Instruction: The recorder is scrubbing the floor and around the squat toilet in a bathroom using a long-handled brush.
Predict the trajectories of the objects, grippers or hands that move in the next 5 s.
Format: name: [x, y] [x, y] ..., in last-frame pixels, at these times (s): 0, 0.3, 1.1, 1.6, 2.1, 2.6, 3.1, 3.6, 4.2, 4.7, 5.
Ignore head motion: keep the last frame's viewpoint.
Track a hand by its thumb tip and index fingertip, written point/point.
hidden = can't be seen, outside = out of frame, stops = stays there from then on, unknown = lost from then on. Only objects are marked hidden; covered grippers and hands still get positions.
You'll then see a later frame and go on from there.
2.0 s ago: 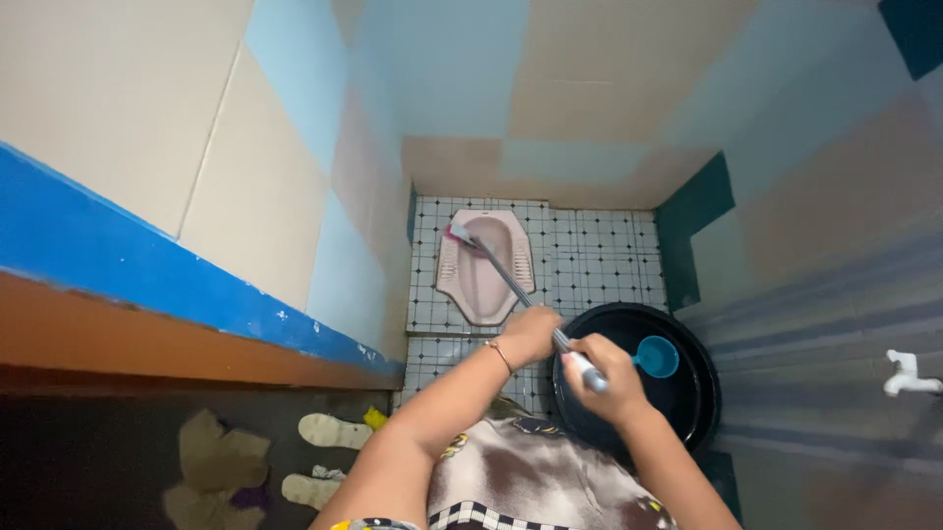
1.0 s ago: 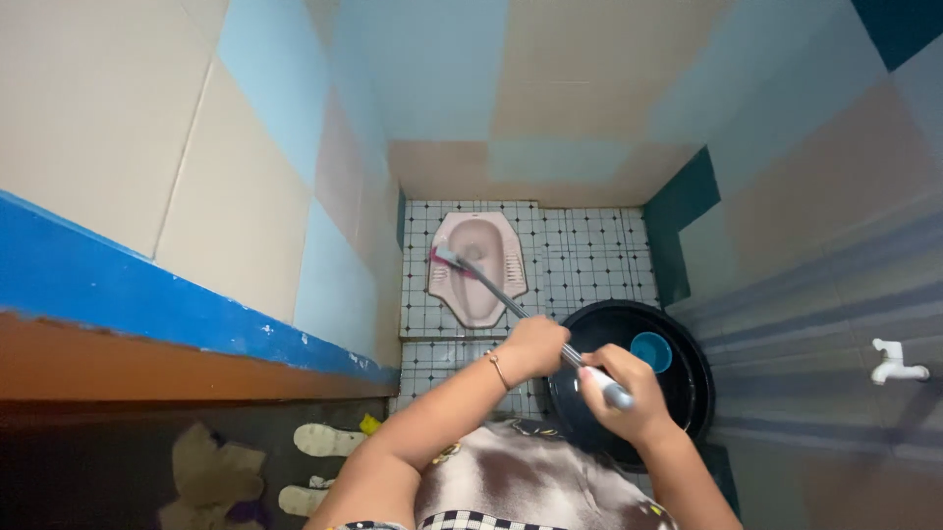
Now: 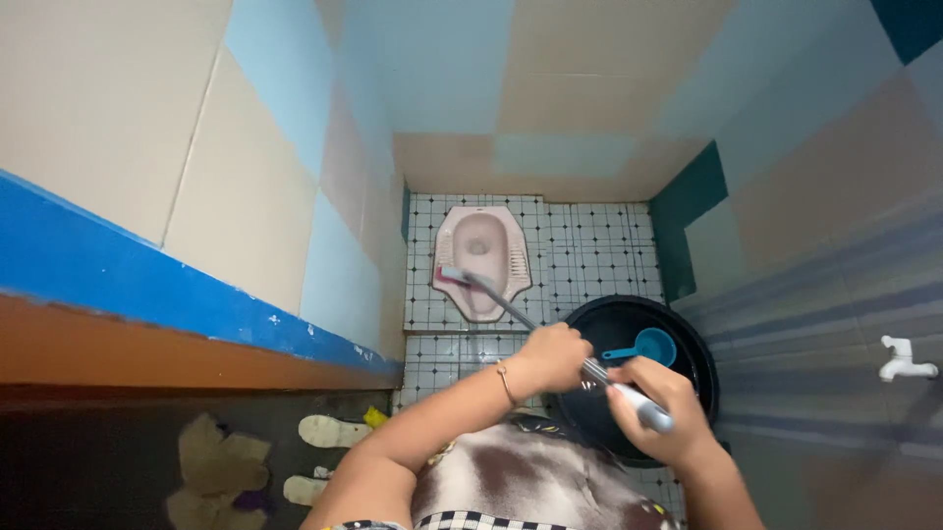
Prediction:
long-handled scrub brush with pink bristles: [528, 324] [514, 296] [525, 323] [503, 294] [509, 311] [485, 292] [491, 309] [483, 291] [494, 296] [516, 302] [520, 295]
left hand: [583, 373]/[574, 365] [547, 340]/[545, 331] [579, 369]/[573, 361] [526, 342]/[527, 334] [560, 366]/[555, 354] [506, 343]/[508, 330] [541, 371]/[530, 357] [524, 346]/[519, 334] [539, 347]/[531, 338] [550, 345]/[544, 338] [542, 336]/[542, 326]
right hand: [611, 392]/[617, 380] [556, 368]/[562, 352] [612, 385]/[617, 377] [517, 372]/[531, 359] [573, 379]/[581, 377] [489, 371]/[494, 370] [537, 390]/[546, 396] [511, 361]/[517, 367] [543, 367]/[546, 372] [600, 368]/[578, 371] [563, 371]/[548, 361]

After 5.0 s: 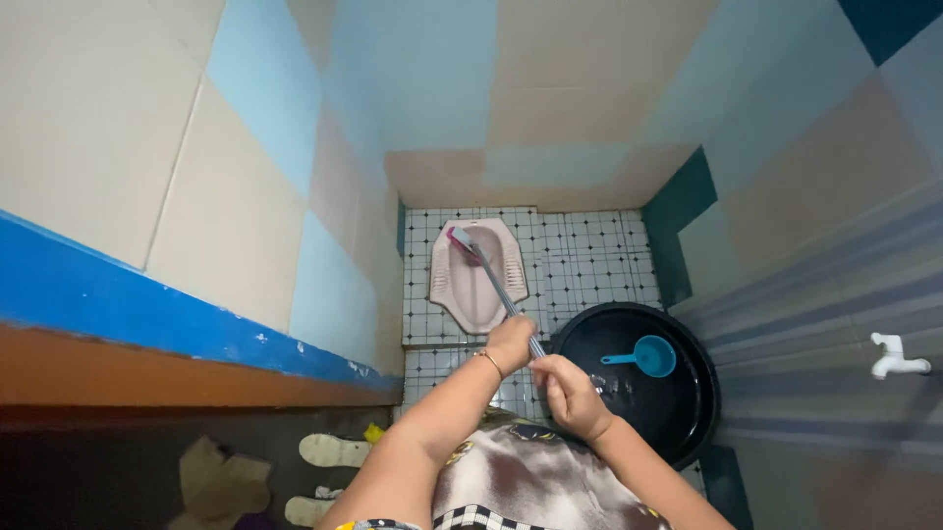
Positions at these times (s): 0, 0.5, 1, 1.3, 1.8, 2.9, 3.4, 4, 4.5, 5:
long-handled scrub brush with pink bristles: [507, 303] [530, 322] [505, 293] [500, 294] [489, 312] [466, 320] [466, 297] [464, 329] [475, 304] [503, 338]
left hand: [533, 344]/[533, 334] [593, 369]/[577, 356] [542, 330]/[535, 320] [527, 338]/[528, 327] [553, 346]/[538, 343] [529, 369]/[520, 359] [491, 339]/[496, 331] [549, 371]/[530, 370] [500, 348]/[506, 332] [574, 385]/[566, 369]
right hand: [549, 376]/[534, 367] [663, 362]/[652, 340] [565, 344]/[551, 345] [537, 366]/[526, 364] [584, 355]/[560, 342] [566, 370]/[543, 362] [486, 370]/[473, 368] [577, 383]/[550, 360] [505, 377]/[491, 374] [641, 390]/[613, 375]

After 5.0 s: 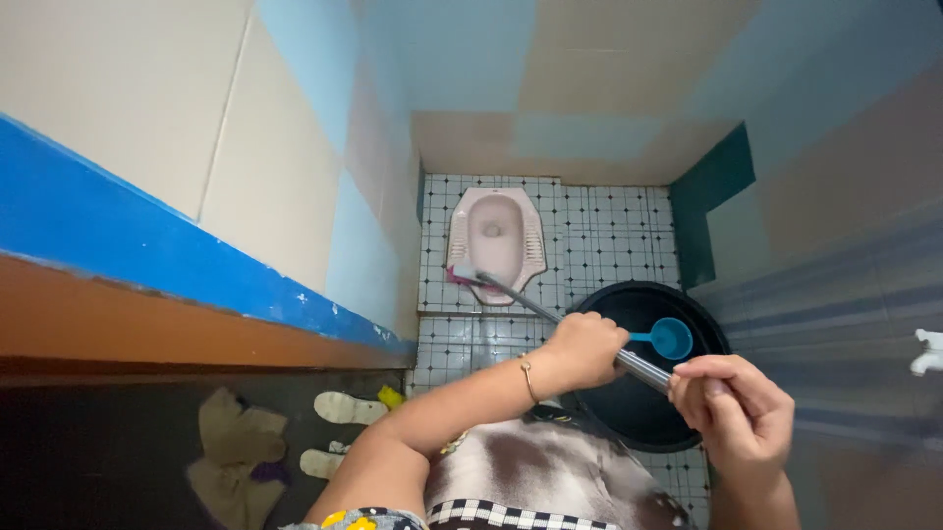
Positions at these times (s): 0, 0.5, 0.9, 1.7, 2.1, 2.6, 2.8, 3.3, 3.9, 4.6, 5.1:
long-handled scrub brush with pink bristles: [551, 318] [543, 277] [556, 280] [539, 271] [562, 291] [543, 280] [531, 270] [541, 286] [523, 279] [548, 309] [542, 275]
left hand: [617, 369]/[609, 352] [567, 330]/[566, 313] [588, 326]/[587, 310] [566, 334]/[563, 300] [606, 336]/[600, 316] [583, 318]/[580, 299] [559, 320]/[554, 295] [570, 332]/[569, 312] [545, 322]/[549, 305] [603, 356]/[600, 339] [560, 317]/[562, 296]
right hand: [707, 383]/[681, 366] [588, 364]/[570, 359] [626, 355]/[605, 348] [579, 354]/[563, 352] [659, 345]/[642, 338] [615, 331]/[596, 328] [565, 339]/[549, 336] [600, 350]/[584, 342] [553, 337]/[544, 329] [666, 364]/[649, 345] [578, 335]/[567, 326]

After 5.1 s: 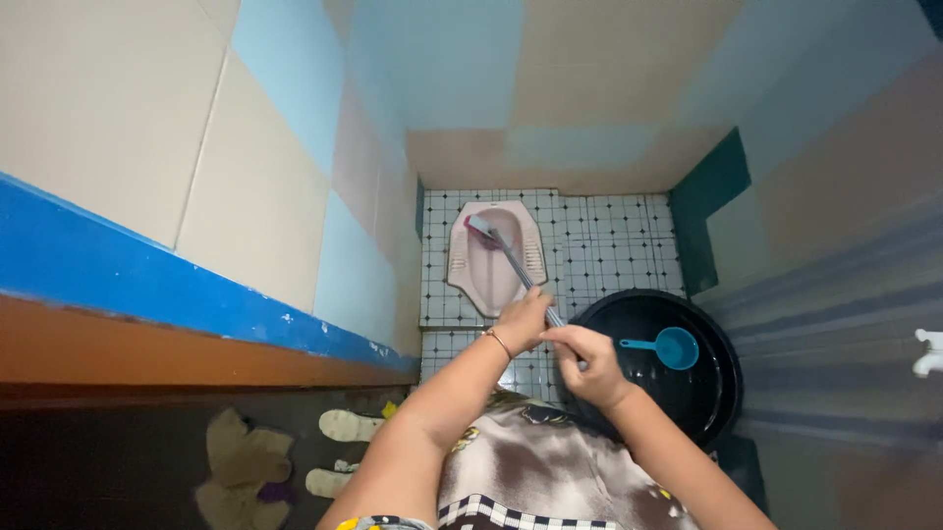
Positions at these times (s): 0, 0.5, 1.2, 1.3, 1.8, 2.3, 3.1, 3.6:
long-handled scrub brush with pink bristles: [528, 283] [543, 304] [530, 289] [530, 290] [542, 326] [522, 292] [529, 305] [525, 294]
left hand: [550, 324]/[552, 303] [579, 346]/[581, 326] [553, 331]/[549, 305] [551, 337]/[551, 310] [606, 360]/[597, 345] [540, 338]/[544, 309] [574, 342]/[575, 323] [553, 336]/[549, 313]
right hand: [561, 342]/[549, 333] [625, 356]/[614, 332] [566, 358]/[544, 346] [560, 368]/[541, 358] [664, 371]/[660, 336] [542, 367]/[526, 361] [601, 358]/[586, 342] [553, 363]/[540, 349]

